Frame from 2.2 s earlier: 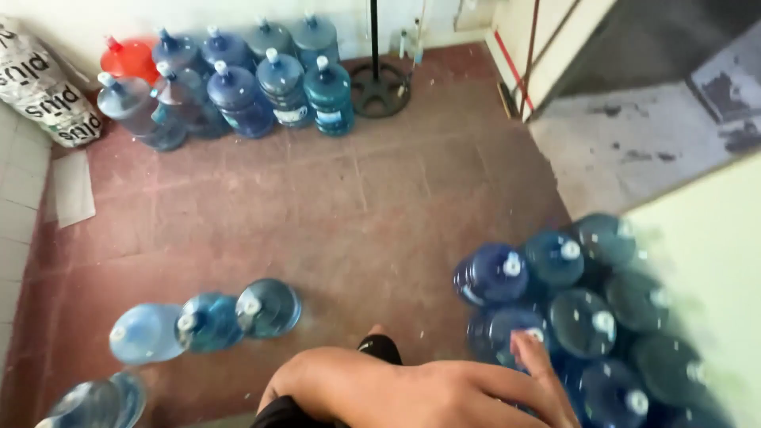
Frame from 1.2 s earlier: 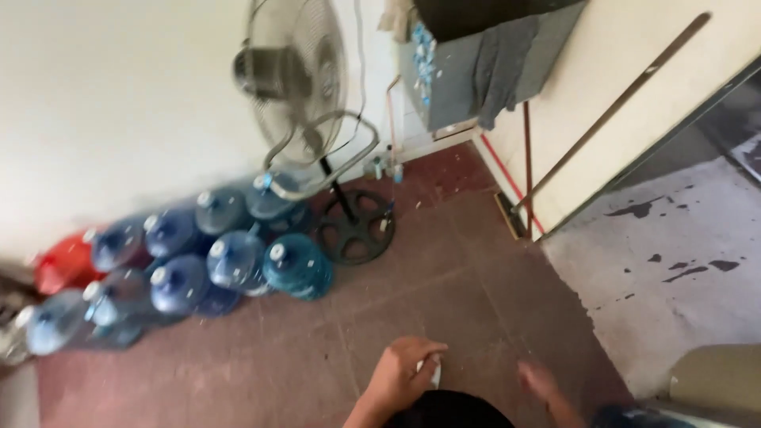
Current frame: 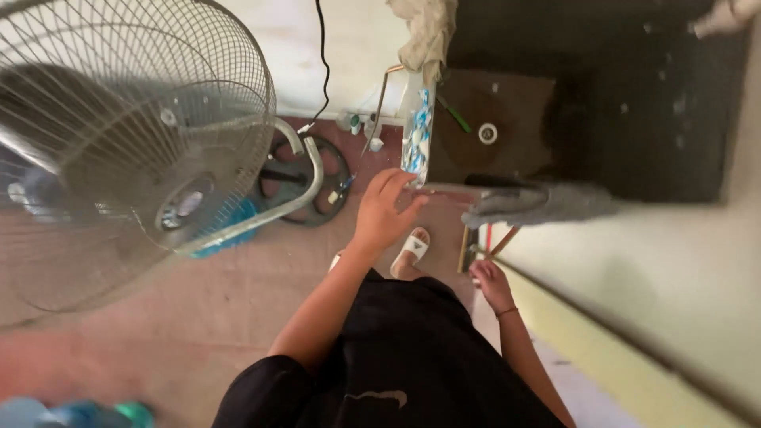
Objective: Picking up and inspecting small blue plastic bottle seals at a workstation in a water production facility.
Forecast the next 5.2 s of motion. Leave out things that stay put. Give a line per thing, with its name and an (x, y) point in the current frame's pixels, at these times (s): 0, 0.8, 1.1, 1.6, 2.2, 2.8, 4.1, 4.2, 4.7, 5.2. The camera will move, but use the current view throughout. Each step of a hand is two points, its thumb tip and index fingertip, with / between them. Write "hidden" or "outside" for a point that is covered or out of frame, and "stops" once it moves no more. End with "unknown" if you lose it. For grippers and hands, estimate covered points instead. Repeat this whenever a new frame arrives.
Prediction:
stack of blue and white bottle seals: hidden (413, 189) (440, 199) (481, 168) (453, 169) (498, 166) (456, 171) (462, 176) (517, 161) (504, 158)
left hand: (425, 197)/(416, 177) (405, 190)/(404, 192) (413, 202)/(417, 194) (420, 156)/(418, 155) (444, 172)/(446, 164) (429, 121)/(425, 113) (457, 168)/(428, 157) (459, 173)/(431, 161) (424, 129)/(419, 124) (426, 122)/(424, 120)
right hand: (473, 265)/(474, 264) (437, 212)/(430, 185) (441, 205)/(444, 199) (480, 174)/(483, 168) (455, 184)/(453, 177) (497, 165)/(499, 163) (464, 173)/(462, 171) (459, 181)/(464, 171) (513, 162)/(522, 156) (502, 156)/(508, 155)

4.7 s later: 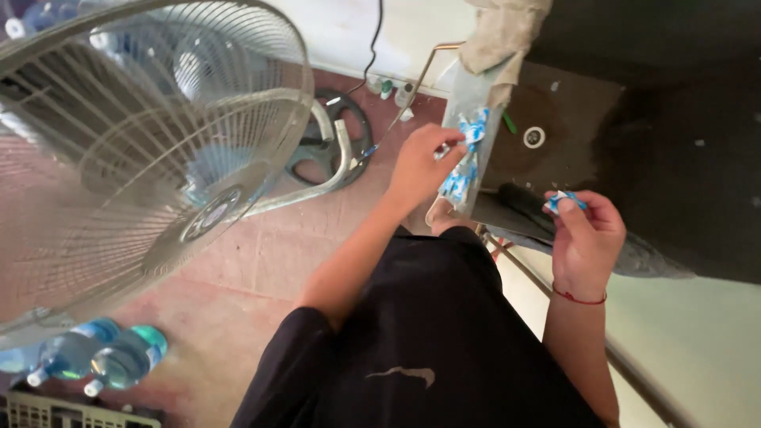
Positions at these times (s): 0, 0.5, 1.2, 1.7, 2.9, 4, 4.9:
stack of blue and white bottle seals: (565, 202) (553, 200) (544, 196) (495, 185) (555, 198) (503, 195) (568, 197)
blue and white bottle seal: (472, 132) (473, 133) (441, 124) (484, 181) hidden hidden hidden
left hand: (469, 152)/(465, 144) (471, 137)/(469, 135) (435, 127)/(436, 127) (486, 196)/(486, 193) (471, 113)/(471, 117) (484, 205)/(471, 200) (463, 158)/(464, 151)
right hand: (560, 202)/(572, 198) (551, 199)/(557, 197) (545, 200)/(549, 199) (499, 189)/(502, 182) (561, 199)/(571, 192) (503, 194)/(516, 181) (572, 196)/(586, 197)

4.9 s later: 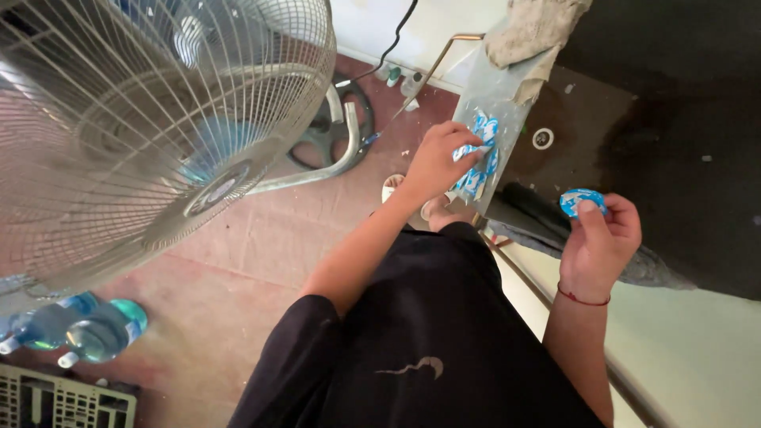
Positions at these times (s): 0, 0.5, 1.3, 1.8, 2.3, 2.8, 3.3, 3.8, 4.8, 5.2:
stack of blue and white bottle seals: (583, 202) (571, 205) (513, 217) (567, 206) (559, 206) (532, 199) (511, 207) (586, 202) (554, 173) (533, 183)
blue and white bottle seal: hidden hidden hidden (493, 162) (490, 161) (475, 174) (509, 202) hidden hidden hidden
blue and white bottle seal: hidden hidden hidden hidden hidden hidden hidden (472, 186) (467, 184) (480, 204)
left hand: (478, 153)/(480, 146) (444, 133)/(442, 133) (494, 230)/(494, 202) (498, 155)/(476, 173) (481, 159)/(480, 163) (461, 176)/(458, 174) (512, 226)/(513, 215) (467, 202)/(466, 198) (460, 180)/(460, 188) (469, 206)/(467, 209)
right hand: (587, 201)/(601, 203) (571, 206)/(588, 202) (516, 218)/(532, 206) (573, 210)/(585, 206) (562, 208)/(581, 202) (535, 200)/(551, 193) (519, 215)/(520, 198) (594, 207)/(603, 202) (561, 172)/(571, 164) (538, 183)/(548, 173)

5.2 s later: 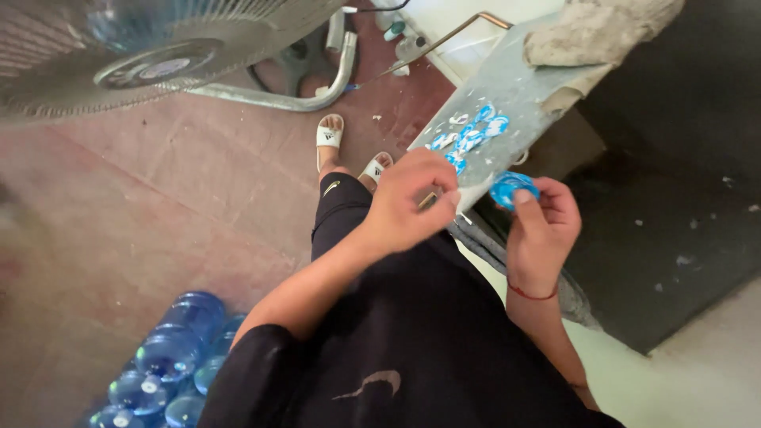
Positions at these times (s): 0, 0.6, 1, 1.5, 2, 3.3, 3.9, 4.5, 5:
stack of blue and white bottle seals: (514, 190) (507, 205) (545, 206) (554, 192) (544, 194) (559, 191) (547, 194) (501, 198) (480, 211)
blue and white bottle seal: (468, 195) (504, 197) hidden hidden hidden hidden hidden hidden hidden
blue and white bottle seal: hidden hidden hidden (460, 167) (460, 167) (461, 164) (454, 168) (432, 203) (471, 201)
left hand: (455, 193)/(452, 195) (513, 238)/(506, 235) (466, 215)/(472, 203) (445, 167)/(446, 164) (418, 149)/(416, 155) (454, 167)/(457, 161) (444, 158)/(446, 164) (420, 200)/(417, 200) (469, 211)/(458, 211)
right hand: (519, 192)/(532, 186) (512, 217)/(514, 203) (548, 210)/(564, 204) (558, 200)/(572, 196) (548, 200)/(562, 196) (565, 200)/(576, 195) (552, 200)/(566, 195) (509, 201)/(521, 194) (471, 216)/(491, 209)

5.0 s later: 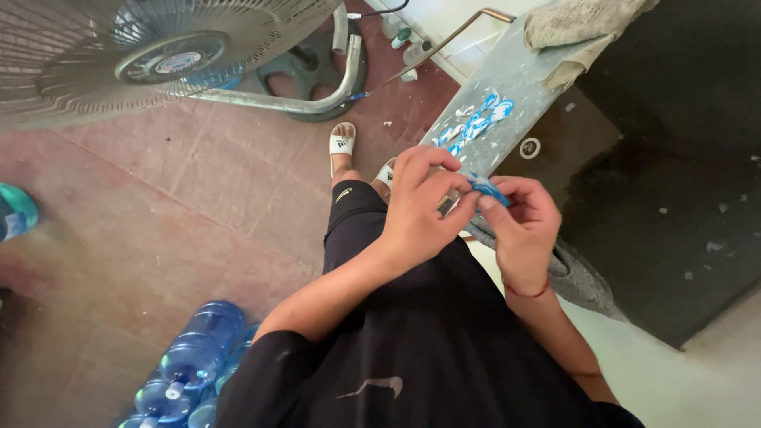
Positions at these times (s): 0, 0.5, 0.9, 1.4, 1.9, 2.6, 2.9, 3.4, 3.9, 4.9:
stack of blue and white bottle seals: (489, 191) (583, 181) (563, 182) (519, 181) (500, 193) (575, 179) (574, 179) (564, 182) (492, 189) (569, 178)
blue and white bottle seal: hidden (433, 156) (441, 153) (438, 151) (494, 186) hidden hidden hidden hidden hidden
blue and white bottle seal: hidden hidden hidden hidden hidden (437, 152) (435, 152) (413, 127) (485, 181) hidden
left hand: (476, 190)/(465, 190) (441, 159)/(442, 151) (436, 150)/(434, 157) (426, 147)/(422, 147) (481, 218)/(484, 192) (434, 144)/(436, 141) (430, 147)/(418, 140) (404, 129)/(382, 126) (488, 206)/(479, 211) (451, 138)/(453, 128)
right hand: (480, 198)/(500, 191) (582, 186)/(601, 183) (565, 184)/(584, 183) (525, 182)/(540, 174) (508, 195)/(520, 186) (580, 186)/(587, 180) (579, 185)/(586, 183) (570, 187)/(582, 180) (505, 192)/(506, 183) (569, 182)/(591, 178)

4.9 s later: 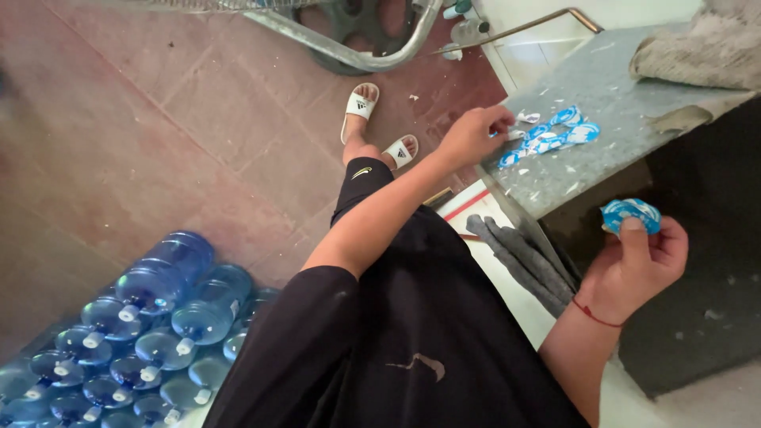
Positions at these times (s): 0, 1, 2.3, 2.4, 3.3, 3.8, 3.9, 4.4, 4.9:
stack of blue and white bottle seals: (630, 216) (568, 206) (638, 213) (636, 213) (583, 209) (620, 231) (620, 225) (620, 223) (609, 216)
left hand: (504, 135)/(510, 126) (545, 200)/(551, 202) (579, 124)/(587, 109) (578, 122)/(586, 109) (583, 208)/(586, 199) (540, 135)/(552, 126) (555, 151)/(563, 132) (537, 134)/(536, 123) (524, 137)/(520, 124)
right hand: (630, 221)/(653, 223) (569, 210)/(591, 199) (643, 215)/(656, 207) (642, 214)/(655, 206) (570, 219)/(585, 199) (629, 231)/(645, 229) (629, 228)/(643, 225) (628, 226)/(642, 222) (610, 218)/(627, 214)

